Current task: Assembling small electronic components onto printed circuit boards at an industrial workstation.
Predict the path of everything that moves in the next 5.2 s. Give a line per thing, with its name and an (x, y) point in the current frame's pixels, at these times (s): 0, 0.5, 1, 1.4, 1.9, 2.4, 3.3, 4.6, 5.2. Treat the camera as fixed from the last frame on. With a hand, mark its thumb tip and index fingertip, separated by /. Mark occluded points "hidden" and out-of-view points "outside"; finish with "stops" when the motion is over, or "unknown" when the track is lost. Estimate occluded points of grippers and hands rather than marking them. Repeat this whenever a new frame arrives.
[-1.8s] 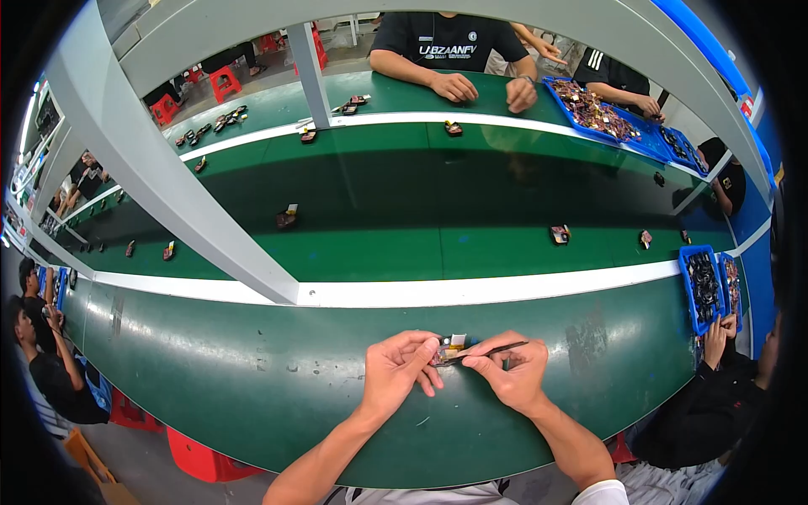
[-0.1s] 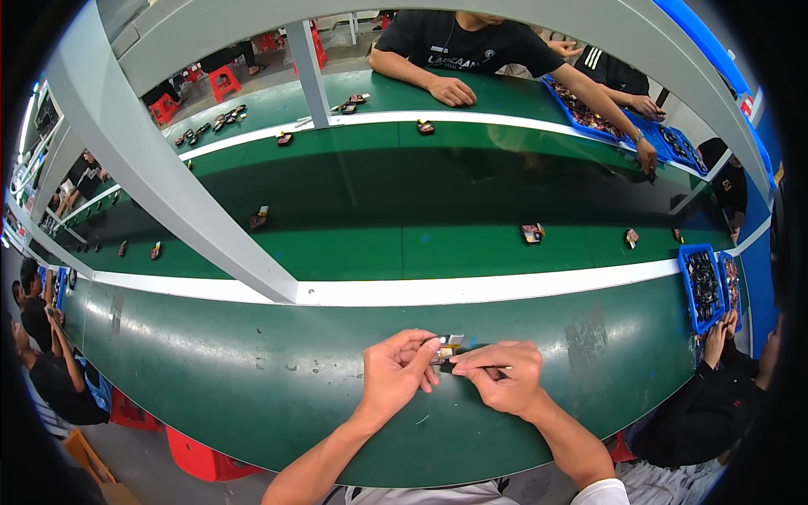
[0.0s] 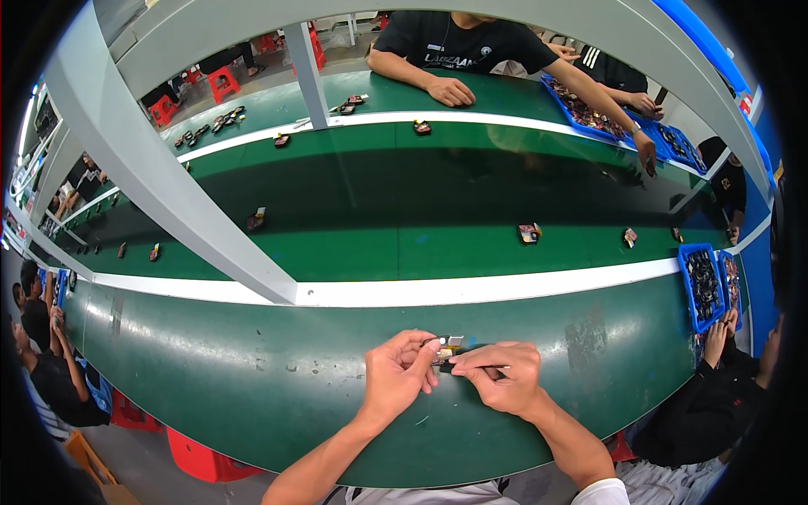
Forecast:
black tweezers: (486, 366) (478, 364) (504, 317) (499, 321) (499, 322) (505, 313) (496, 333) stops
small circuit board module with battery: (447, 353) (451, 357) (420, 225) stops
small circuit board module with battery: (529, 234) (529, 234) (529, 234) (529, 234) (519, 234) (502, 284) (455, 347) (432, 345) (410, 351)
left hand: (436, 343)/(437, 341) (430, 338)/(431, 337) (382, 203)/(373, 201) (492, 223)/(486, 219) (490, 234)/(478, 226) (450, 274)/(448, 270) (440, 340)/(437, 331) (441, 344)/(439, 339) (449, 340)/(447, 337)
right hand: (462, 364)/(463, 367) (457, 362)/(461, 361) (487, 319)/(493, 318) (483, 323)/(489, 325) (484, 323)/(491, 327) (491, 318)/(497, 311) (475, 342)/(480, 335) (476, 346)/(480, 341) (484, 344)/(490, 340)

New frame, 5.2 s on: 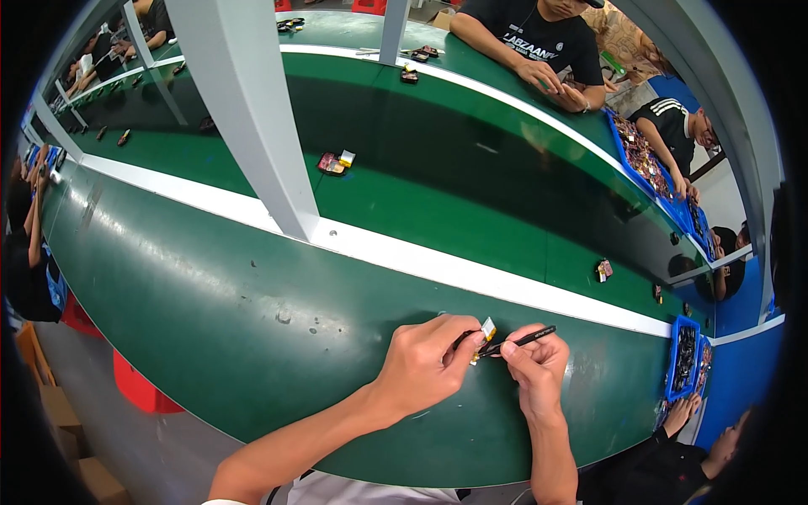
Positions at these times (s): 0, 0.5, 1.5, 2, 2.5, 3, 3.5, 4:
black tweezers: (518, 342) (518, 341) (516, 341) (524, 345) (523, 357) (518, 364) (510, 359) (507, 362)
small circuit board module with battery: (482, 342) (485, 341) (485, 341) (481, 340) (477, 339) (471, 338) (466, 338) (465, 339)
left hand: (478, 332)/(478, 327) (476, 334)/(477, 330) (474, 335)/(476, 329) (470, 332)/(476, 321) (468, 329)/(472, 323) (461, 330)/(466, 319) (459, 332)/(460, 323) (457, 333)/(458, 323)
right hand: (504, 345)/(511, 342) (507, 343)/(512, 341) (503, 345)/(509, 343) (505, 348)/(514, 341) (497, 352)/(508, 352) (491, 357)/(499, 359) (485, 356)/(498, 352) (481, 359)/(495, 354)

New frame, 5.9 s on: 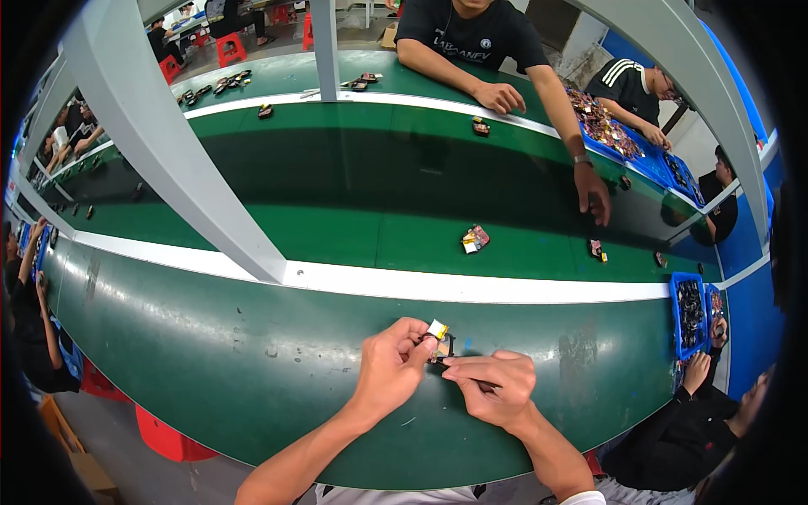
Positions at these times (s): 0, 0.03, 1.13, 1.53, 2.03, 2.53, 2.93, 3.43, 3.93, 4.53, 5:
black tweezers: (472, 377) (472, 378) (474, 368) (483, 356) (499, 329) (490, 332) (485, 332) stops
small circuit board module with battery: (439, 345) (440, 345) (444, 346) (446, 332) (385, 277) (327, 222) stops
small circuit board module with battery: (475, 239) (475, 239) (475, 239) (475, 239) (475, 239) (475, 239) (453, 244) (446, 246) (473, 357) (469, 353) (475, 355)
left hand: (431, 341)/(431, 336) (431, 341)/(431, 336) (432, 336)/(432, 335) (426, 321)/(424, 319) (371, 209)/(348, 202) (391, 248)/(379, 223) (398, 225)/(383, 236) (390, 231)/(379, 238) (424, 325)/(420, 322) (431, 331)/(429, 325) (438, 339)/(435, 329)
right hand: (457, 367)/(454, 374) (457, 367)/(454, 373) (455, 364)/(457, 367) (463, 353)/(470, 353) (484, 327)/(492, 323) (477, 331)/(484, 325) (473, 332)/(481, 326) (474, 331)/(480, 327) (471, 342)/(477, 334) stops

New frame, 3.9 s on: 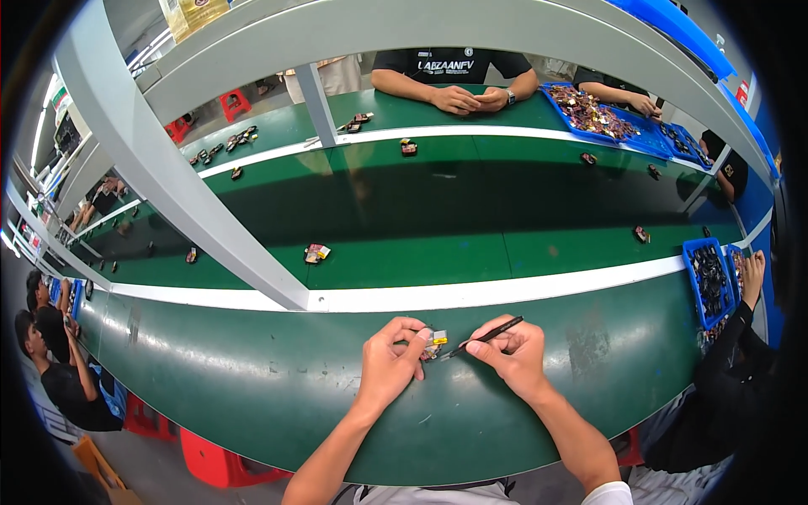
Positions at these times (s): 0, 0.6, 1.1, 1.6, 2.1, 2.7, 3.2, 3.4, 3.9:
small circuit board module with battery: (433, 345) (434, 342) (445, 345) (443, 345) (444, 345) (447, 342) (447, 342) (447, 343) (450, 348)
left hand: (427, 333)/(424, 332) (433, 338)/(433, 333) (441, 345)/(439, 336) (441, 344)/(440, 336) (443, 345)/(440, 336) (444, 348)/(438, 336) (442, 347)/(439, 336) (444, 346)/(442, 334) (440, 347)/(449, 336)

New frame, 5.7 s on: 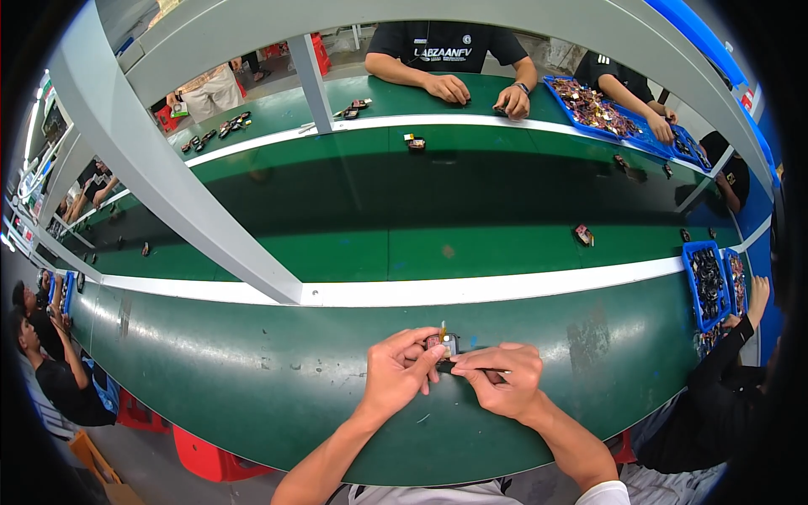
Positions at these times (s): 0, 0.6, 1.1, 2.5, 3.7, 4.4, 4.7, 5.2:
black tweezers: (482, 369) (479, 373) (472, 375) (484, 333) (491, 335) (494, 329) (494, 329) (495, 337)
small circuit board module with battery: (443, 351) (443, 350) (443, 349) (326, 234) stops
small circuit board module with battery: (583, 235) (583, 235) (583, 235) (569, 235) (454, 332) (461, 333) (460, 334) (460, 341)
left hand: (441, 350)/(442, 332) (441, 346)/(441, 333) (440, 345)/(439, 335) (535, 225)/(525, 224) (438, 324)/(439, 321) (442, 330)/(441, 322) (441, 329)/(441, 317) (443, 329)/(454, 326)
right hand: (462, 365)/(462, 367) (462, 367)/(461, 370) (459, 369)/(457, 373) (470, 330)/(478, 324) (474, 339)/(480, 332) (476, 336)/(480, 329) (477, 337)/(480, 330) (475, 341)/(481, 336)

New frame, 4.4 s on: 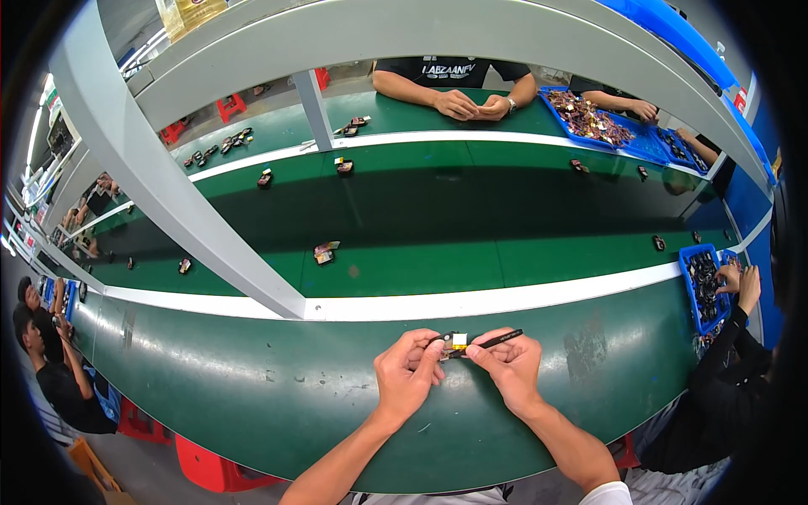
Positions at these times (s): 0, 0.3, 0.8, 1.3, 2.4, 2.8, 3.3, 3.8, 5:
black tweezers: (489, 342) (489, 342) (490, 350) (488, 352) (487, 360) (481, 375) (481, 351) (481, 343) (489, 339)
small circuit board module with battery: (454, 346) (454, 347) (454, 354) (453, 355) (451, 350) (453, 357) (388, 257) (365, 262) (365, 262)
left hand: (438, 343)/(437, 337) (437, 343)/(438, 332) (439, 342)/(450, 340) (438, 343)/(449, 339) (441, 347)/(448, 335) (444, 349)/(448, 338) (388, 258)/(385, 253) (381, 292)/(380, 281) (395, 294)/(393, 296)
right hand: (472, 349)/(475, 342) (473, 350)/(476, 344) (470, 354)/(476, 349) (468, 357)/(475, 353) (467, 360)/(473, 360) (462, 369)/(463, 370) (465, 348)/(473, 347) (467, 346)/(473, 342) (476, 343)/(482, 344)

